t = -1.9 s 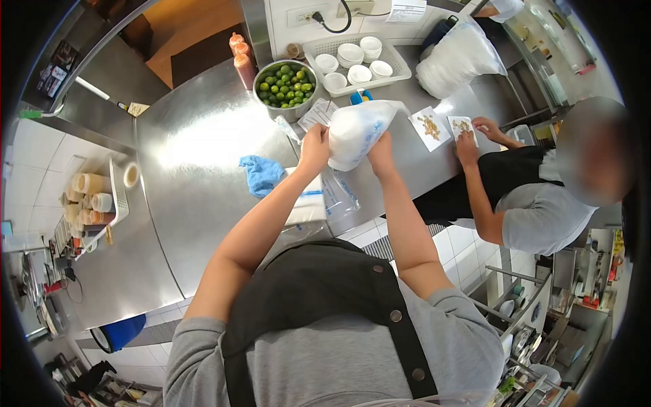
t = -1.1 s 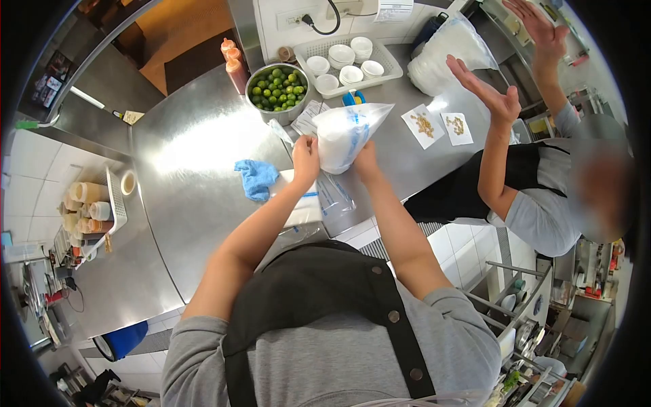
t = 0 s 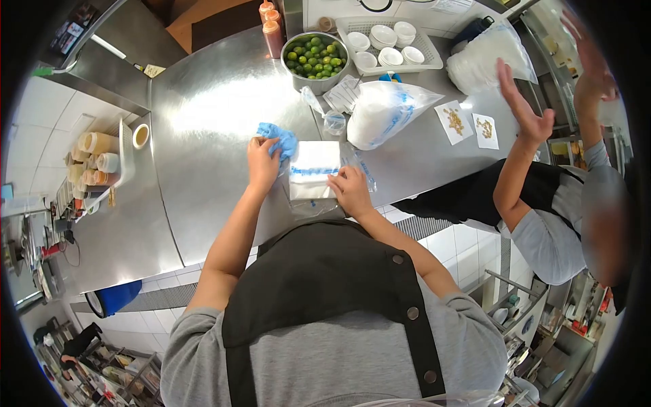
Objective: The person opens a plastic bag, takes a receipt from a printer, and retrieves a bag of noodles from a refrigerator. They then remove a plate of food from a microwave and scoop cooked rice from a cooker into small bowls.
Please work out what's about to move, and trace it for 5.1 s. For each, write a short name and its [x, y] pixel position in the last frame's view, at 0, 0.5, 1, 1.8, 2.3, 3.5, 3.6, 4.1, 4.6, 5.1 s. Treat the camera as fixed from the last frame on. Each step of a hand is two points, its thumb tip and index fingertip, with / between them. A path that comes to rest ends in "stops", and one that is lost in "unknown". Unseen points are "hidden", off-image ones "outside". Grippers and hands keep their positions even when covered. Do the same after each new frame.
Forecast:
clear plastic bag with blue print: [314, 169] [333, 165] [343, 170] [331, 185] [349, 161] [357, 180] [359, 180] [361, 180] [358, 185] [369, 189]
left hand: [280, 149]/[277, 138] [335, 166]/[307, 139] [337, 172]/[333, 132] [337, 176]/[338, 149] [258, 136]/[254, 133] [363, 167]/[367, 145] [364, 165]/[365, 148] [360, 163]/[357, 157] [370, 180]/[360, 170] [361, 183]/[349, 175]
right hand: [330, 187]/[333, 181] [361, 168]/[362, 165] [340, 172]/[361, 146] [361, 152]/[356, 151] [389, 142]/[386, 139] [374, 157]/[369, 154] [374, 158]/[372, 155] [376, 160]/[376, 155] [387, 150]/[381, 134] [404, 177]/[404, 151]

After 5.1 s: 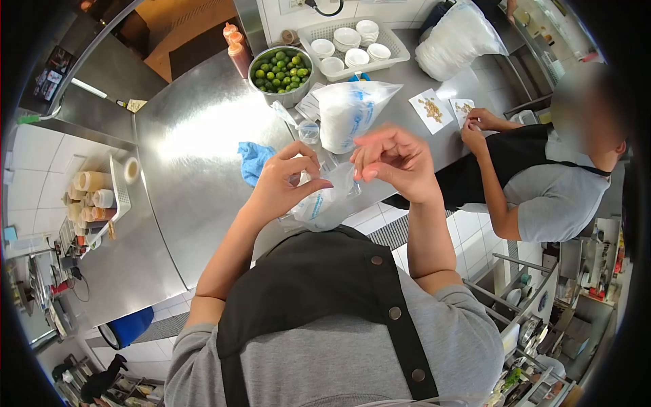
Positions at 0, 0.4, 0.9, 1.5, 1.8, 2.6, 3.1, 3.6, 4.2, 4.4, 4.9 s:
clear plastic bag with blue print: [330, 191] [317, 189] [334, 176] [352, 167] [360, 148] [352, 113] stops
clear plastic bag with blue print: hidden hidden hidden hidden hidden [326, 183] [326, 183] [326, 183] [269, 216] [268, 197] [294, 187]
blue cloth: [253, 161] [253, 161] [253, 161] [253, 161] [253, 161] [253, 161] [253, 161] [252, 158] [238, 161] stops
left hand: [329, 187]/[315, 181] [327, 181]/[316, 173] [350, 189]/[345, 160] [341, 140]/[334, 163] [338, 128]/[339, 135] [320, 122]/[320, 125] [316, 122]/[314, 116] [257, 168]/[247, 158] [217, 160]/[279, 144] [216, 165]/[267, 131] [275, 158]/[276, 158]
right hand: [361, 174]/[356, 148] [342, 179]/[353, 176] [353, 153]/[360, 156] [391, 140]/[394, 141] [390, 116]/[391, 117] [355, 118]/[354, 110] [362, 120]/[360, 119] [325, 175]/[328, 168] [279, 204]/[279, 186] [290, 188]/[293, 191] [323, 170]/[313, 157]

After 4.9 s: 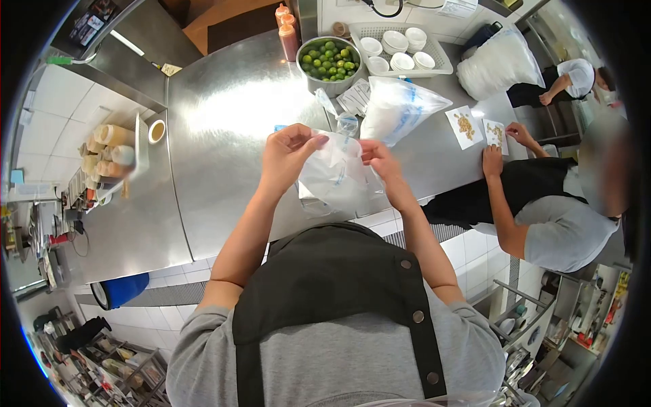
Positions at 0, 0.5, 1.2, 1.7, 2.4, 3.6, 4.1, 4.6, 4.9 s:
clear plastic bag with blue print: [334, 173] [326, 182] [356, 174] [368, 173] [412, 142] [398, 111] [405, 103] stops
blue cloth: [280, 129] [280, 129] [280, 129] [280, 129] [280, 129] [280, 129] [280, 129] [292, 148] [291, 156]
left hand: [321, 140]/[321, 141] [336, 139]/[328, 145] [333, 120]/[335, 137] [347, 119]/[350, 137] [390, 103]/[388, 106] [362, 110]/[360, 116] [389, 124]/[372, 94] [284, 163]/[283, 157] [273, 162]/[271, 159]
right hand: [367, 161]/[358, 147] [361, 157]/[366, 155] [381, 156]/[386, 166] [387, 145]/[393, 157] [437, 117]/[435, 118] [395, 120]/[393, 116] [387, 136]/[406, 121] [326, 176]/[324, 157] [296, 163]/[295, 153]

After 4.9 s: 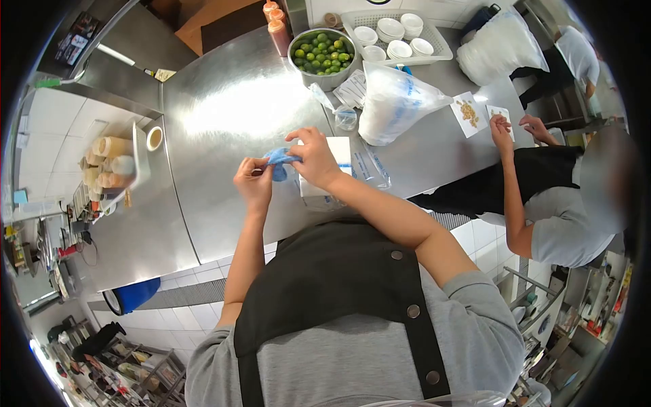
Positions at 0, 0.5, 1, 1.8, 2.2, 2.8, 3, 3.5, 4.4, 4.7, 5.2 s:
clear plastic bag with blue print: [336, 160] [323, 169] [370, 162] [339, 189] [348, 156] [371, 198] [375, 201] [369, 198] [424, 187] [424, 189] [403, 182]
blue cloth: [281, 162] [281, 141] stops
left hand: [270, 163]/[267, 160] [305, 166]/[303, 153] [325, 168]/[320, 151] [340, 160]/[330, 161] [274, 142]/[265, 148] [351, 194]/[359, 177] [350, 167]/[349, 162] [363, 173]/[359, 163] [384, 177]/[386, 148] [401, 178]/[403, 159] [387, 149]/[386, 147]
right hand: [293, 163]/[291, 152] [340, 172]/[339, 166] [380, 162]/[380, 145] [365, 160]/[367, 152] [386, 150]/[395, 150] [362, 163]/[378, 156] [367, 174]/[381, 163] [376, 171]/[379, 170] [472, 146]/[471, 156] [464, 147]/[461, 155] [445, 166]/[445, 171]

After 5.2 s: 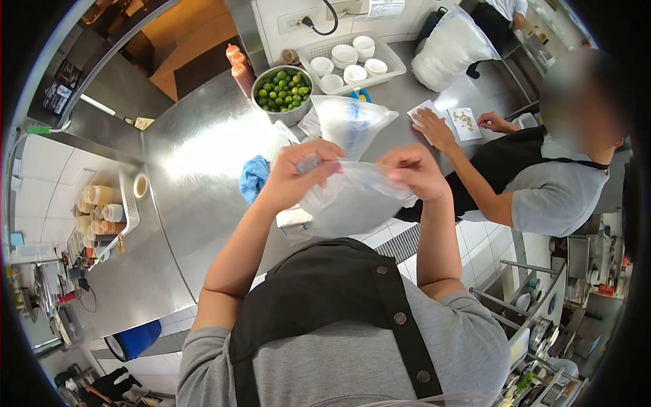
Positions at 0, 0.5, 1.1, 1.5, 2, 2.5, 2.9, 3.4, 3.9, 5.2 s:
clear plastic bag with blue print: [351, 198] [350, 162] [351, 141] [351, 132] [353, 129] [347, 127] [347, 127] [347, 127] [347, 127] hidden
clear plastic bag with blue print: hidden hidden [340, 192] [340, 192] [340, 192] [305, 201] [298, 193] [310, 193] [330, 199] [356, 141]
left hand: [338, 172]/[337, 170] [332, 112]/[330, 112] [327, 118]/[334, 116] [327, 136]/[326, 136] [316, 134]/[315, 139] [268, 189]/[290, 156] [290, 194]/[289, 161] [310, 193]/[315, 183] [327, 213]/[331, 209] [328, 108]/[328, 112]
right hand: [394, 176]/[397, 180] [380, 120]/[384, 119] [364, 120]/[361, 120] [355, 132]/[353, 127] [363, 140]/[360, 139] [304, 194]/[306, 178] [300, 195]/[300, 191] [320, 190]/[324, 191] [329, 169]/[327, 166] [372, 115]/[369, 112]

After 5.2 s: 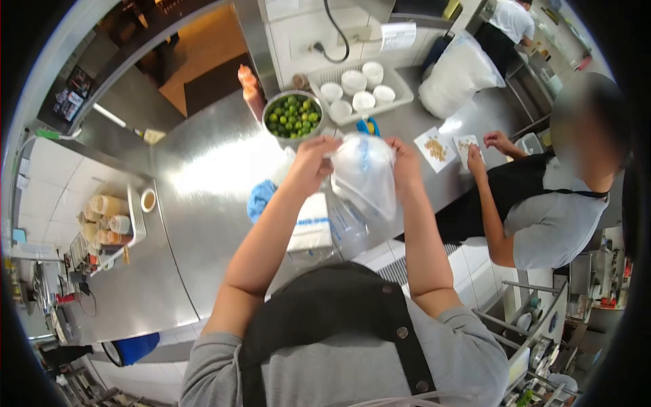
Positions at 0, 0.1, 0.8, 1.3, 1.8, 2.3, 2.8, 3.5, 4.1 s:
clear plastic bag with blue print: [364, 173] [373, 169] [358, 157] [354, 163] stops
white printed receipt: hidden hidden outside outside outside [367, 190] [395, 313] [442, 389] [462, 387]
white printed receipt strip: hidden hidden hidden hidden outside [452, 121] [375, 356] outside outside
left hand: [338, 142]/[338, 145] [336, 148]/[338, 151] [359, 181]/[336, 158] [326, 216]/[308, 190] [329, 244]/[331, 236] [334, 279]/[361, 210] [405, 310]/[423, 297] [441, 395]/[444, 388] [467, 392]/[462, 388]
right hand: [380, 148]/[377, 144] [373, 156]/[369, 151] [357, 183]/[371, 163] [438, 104]/[456, 81] outside [405, 200]/[438, 151] [386, 366]/[399, 351] outside unknown

